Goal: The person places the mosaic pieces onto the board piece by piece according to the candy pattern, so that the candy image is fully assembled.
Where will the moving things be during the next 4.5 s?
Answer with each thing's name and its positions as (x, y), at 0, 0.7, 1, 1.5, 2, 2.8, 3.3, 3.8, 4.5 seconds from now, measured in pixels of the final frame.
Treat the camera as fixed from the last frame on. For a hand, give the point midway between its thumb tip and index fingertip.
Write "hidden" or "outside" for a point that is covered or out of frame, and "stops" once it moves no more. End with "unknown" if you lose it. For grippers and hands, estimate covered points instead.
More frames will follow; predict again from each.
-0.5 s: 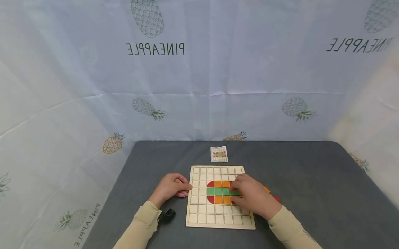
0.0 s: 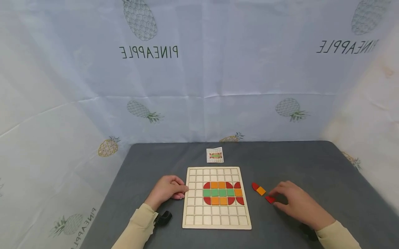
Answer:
red quarter-circle mosaic piece: (271, 199) (269, 201) (268, 201) (242, 188) (208, 183) (198, 185) stops
right hand: (273, 206) (271, 208) (268, 206) (244, 194) (208, 188) (198, 188) (198, 189) (228, 190) (265, 197)

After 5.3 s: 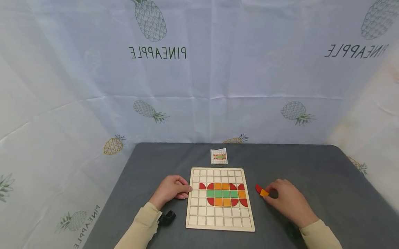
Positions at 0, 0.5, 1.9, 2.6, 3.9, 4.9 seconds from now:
orange square mosaic piece: (264, 194) (238, 186) (202, 193) stops
red quarter-circle mosaic piece: (258, 189) (258, 189) (258, 189) (258, 189) (258, 188) (244, 184)
right hand: (267, 200) (240, 193) (204, 196) (204, 196) (262, 198) (244, 191)

